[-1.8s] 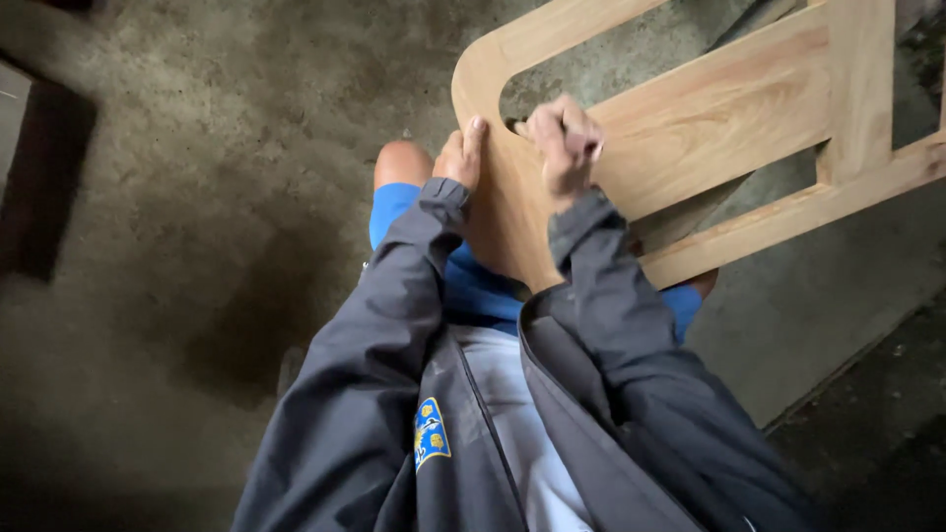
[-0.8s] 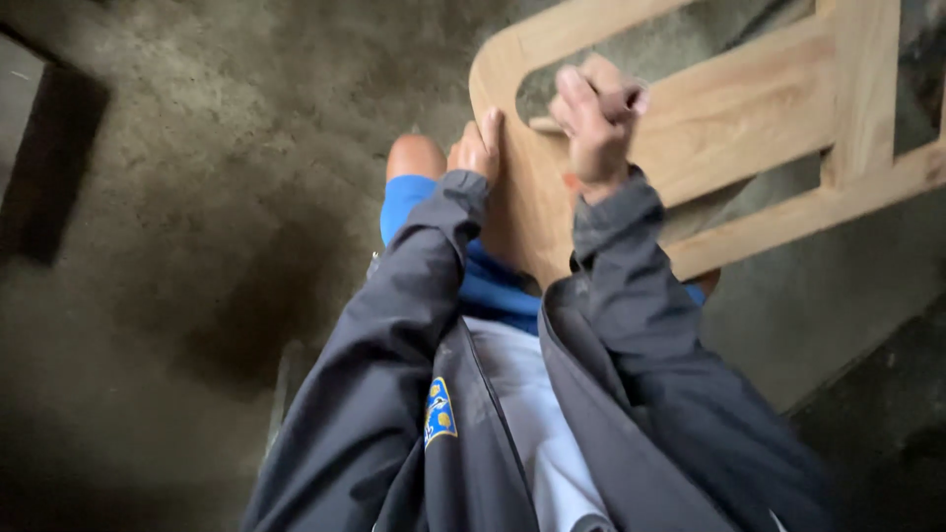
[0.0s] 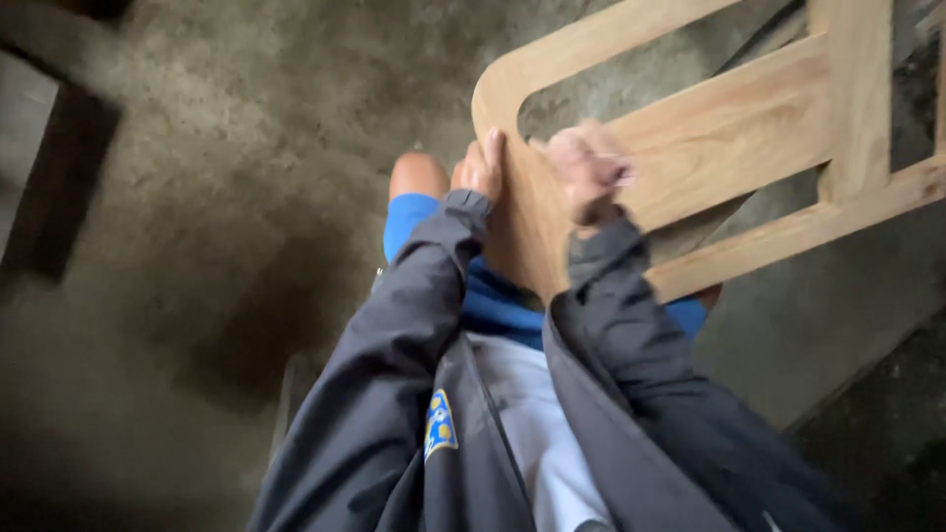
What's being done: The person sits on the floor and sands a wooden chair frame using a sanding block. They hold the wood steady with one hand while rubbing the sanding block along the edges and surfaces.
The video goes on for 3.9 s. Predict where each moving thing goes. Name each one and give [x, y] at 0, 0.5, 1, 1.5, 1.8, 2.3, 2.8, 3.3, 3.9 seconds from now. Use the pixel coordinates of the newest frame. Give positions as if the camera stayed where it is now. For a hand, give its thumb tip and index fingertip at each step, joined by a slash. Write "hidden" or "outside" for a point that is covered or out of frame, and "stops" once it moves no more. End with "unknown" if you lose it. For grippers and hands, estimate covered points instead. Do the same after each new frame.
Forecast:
sandpaper-wrapped wooden stick: [587, 161] [567, 131] [586, 147] [553, 121] [554, 129] [557, 115] [562, 83] [569, 117] [563, 133]
right hand: [566, 124]/[586, 156] [542, 93]/[556, 121] [552, 110]/[566, 147] [528, 95]/[537, 126] [532, 95]/[530, 126] [544, 67]/[544, 117] [560, 32]/[550, 80] [558, 78]/[553, 121] [534, 102]/[555, 137]

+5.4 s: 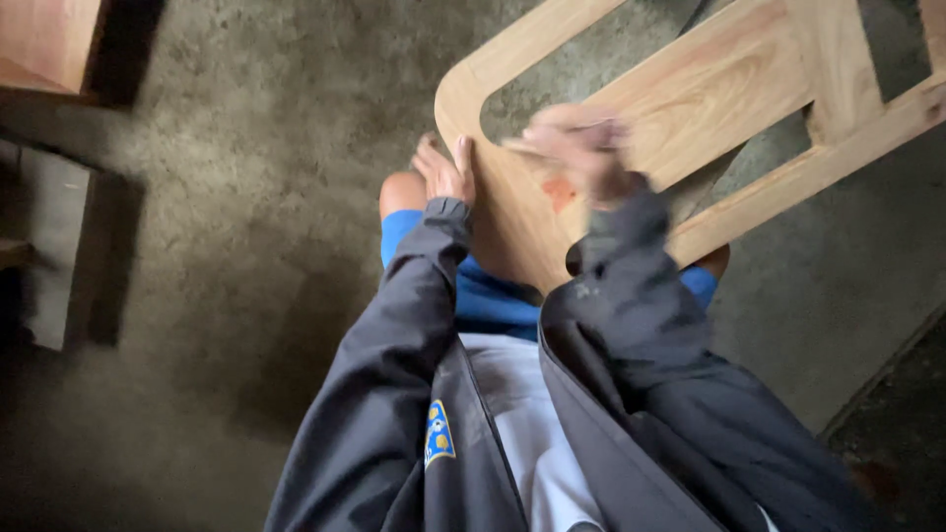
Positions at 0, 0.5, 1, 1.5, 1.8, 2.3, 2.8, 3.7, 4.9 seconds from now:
light wooden chair back frame: [701, 86] [715, 94] [714, 83] [728, 78] [719, 78] [719, 78] [707, 85] [727, 111] [727, 111]
sandpaper-wrapped wooden stick: [573, 139] [790, 179] [802, 247] [874, 287] [818, 268] [765, 220] [700, 213] [532, 216] [512, 190]
left hand: [463, 142]/[432, 137] [546, 163]/[508, 149] [595, 255]/[620, 216] [632, 210]/[640, 153] [419, 109]/[365, 92] [404, 96]/[353, 68] [481, 111]/[448, 73] [530, 96]/[533, 116] [475, 91]/[489, 133]
right hand: [514, 135]/[529, 149] [776, 131]/[751, 164] [897, 252]/[830, 240] outside/[882, 288] [912, 284]/[872, 281] [880, 239]/[791, 238] [791, 211]/[715, 204] [614, 238]/[561, 210] [531, 229]/[530, 203]

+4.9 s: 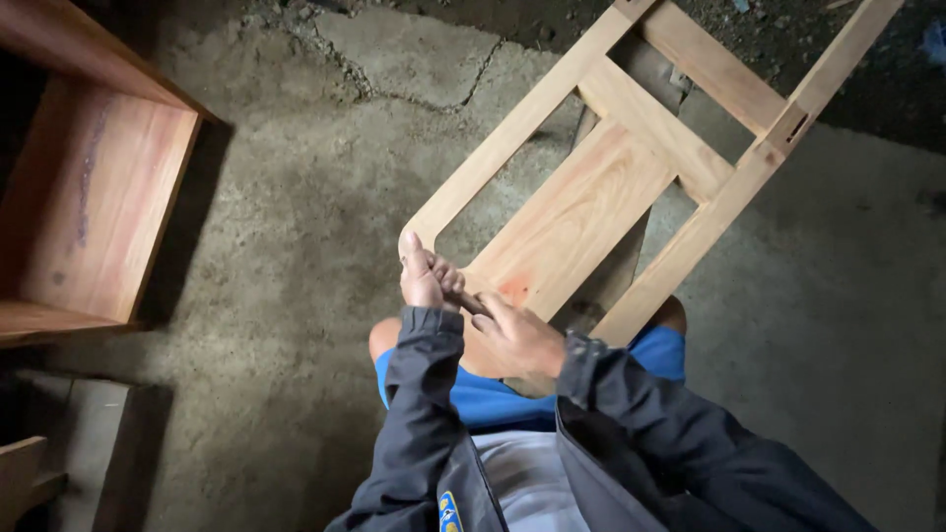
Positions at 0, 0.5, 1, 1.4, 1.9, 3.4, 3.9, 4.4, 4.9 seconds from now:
sandpaper-wrapped wooden stick: [455, 296] [453, 289] [496, 285] [458, 269] [494, 282] [483, 258] [459, 267] [467, 238] [452, 253]
left hand: [412, 236]/[430, 260] [419, 237]/[434, 254] [433, 273]/[416, 271] [436, 276]/[425, 278] [436, 274]/[431, 280] [431, 273]/[424, 281] [431, 278]/[431, 293] stops
right hand: [473, 319]/[471, 301] [466, 315]/[454, 279] [471, 279]/[469, 259] [454, 274]/[448, 276] [488, 270]/[490, 275] [449, 268]/[480, 271] [449, 277]/[457, 269] [457, 246]/[451, 253] [437, 247]/[438, 247]

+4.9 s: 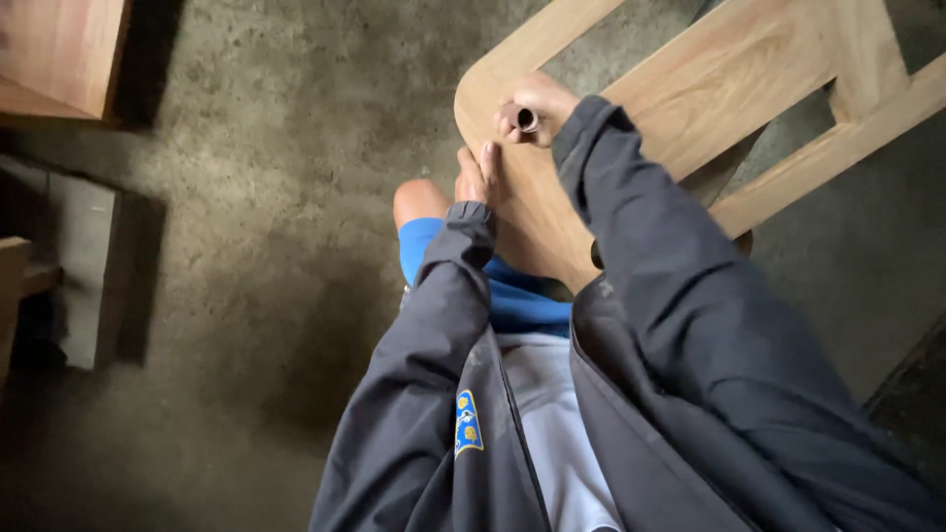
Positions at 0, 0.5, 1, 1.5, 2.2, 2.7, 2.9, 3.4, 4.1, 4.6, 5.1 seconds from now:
light wooden chair back frame: [718, 80] [720, 86] [724, 80] [724, 81] [722, 80] [722, 81] [721, 77] [729, 82] [744, 80] [735, 83] [735, 77]
sandpaper-wrapped wooden stick: [520, 118] [540, 127] [530, 135] [572, 149] [578, 140] [560, 143] [579, 140] [681, 145] [584, 169] [527, 148] [534, 145]
left hand: [488, 146]/[480, 154] [489, 144]/[482, 158] [490, 146]/[481, 155] [488, 144]/[479, 155] [489, 146]/[481, 155] [490, 146]/[480, 159] [487, 147]/[479, 159] [507, 145]/[502, 119] [553, 222]/[485, 174] [557, 238]/[484, 172] [556, 237]/[484, 172]
right hand: [503, 106]/[505, 107] [511, 117]/[515, 127] [506, 133]/[510, 149] [537, 143]/[548, 153] [516, 142]/[568, 157] [528, 145]/[544, 140] [527, 144]/[570, 151] [636, 141]/[597, 123] [563, 176]/[569, 177] [500, 138]/[515, 134] [517, 164]/[518, 148]

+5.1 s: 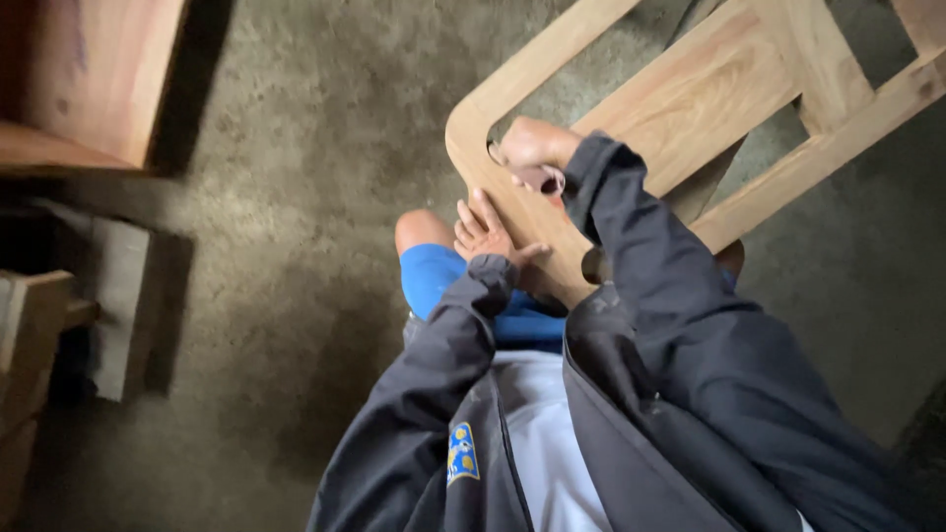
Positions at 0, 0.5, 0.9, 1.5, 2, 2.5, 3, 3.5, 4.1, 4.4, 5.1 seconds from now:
sandpaper-wrapped wooden stick: [528, 171] [501, 155] [505, 139] [496, 124] [509, 130] [501, 144] [505, 135] [515, 149] [515, 161] [530, 164] [553, 167]
right hand: [512, 189]/[512, 175] [491, 160]/[489, 163] [495, 137]/[503, 129] [486, 117]/[491, 117] [496, 140]/[501, 139] [492, 144]/[492, 141] [491, 143]/[491, 146] [496, 153]/[497, 160] [490, 155]/[514, 176] [514, 165]/[523, 174] [520, 165]/[547, 173]

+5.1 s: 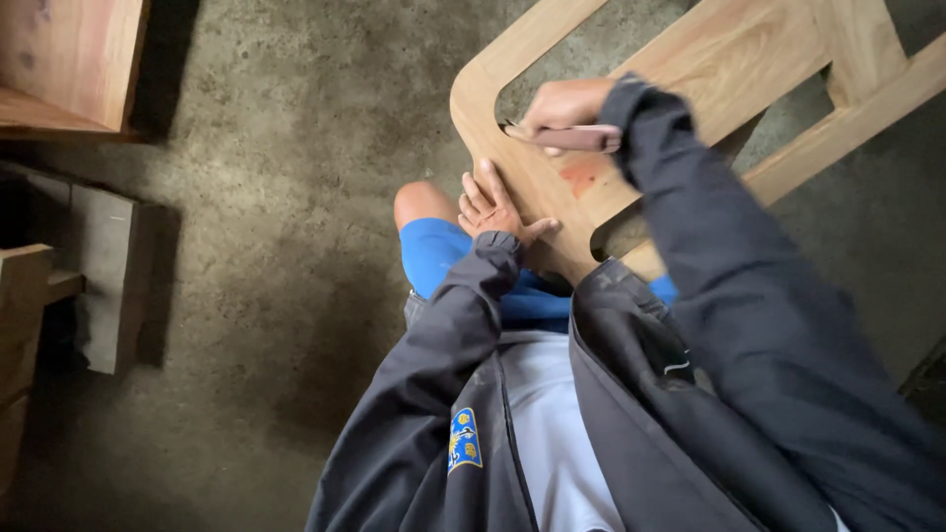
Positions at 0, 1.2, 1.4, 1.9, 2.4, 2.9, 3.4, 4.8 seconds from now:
sandpaper-wrapped wooden stick: [565, 137] [544, 127] [539, 138] [518, 128] [510, 112] [523, 85] [508, 107] [506, 100]
left hand: [559, 225]/[483, 164] [562, 227]/[483, 164] [562, 225]/[483, 165] [560, 227]/[482, 167] [559, 225]/[481, 164] [560, 224]/[482, 162] [527, 219]/[484, 162] [545, 229]/[481, 165]
right hand: [529, 135]/[558, 144] [519, 133]/[522, 133] [534, 141]/[526, 142] [510, 147]/[510, 128] [504, 105]/[498, 111] [508, 96]/[518, 101] [488, 104]/[484, 111] [495, 96]/[485, 102]

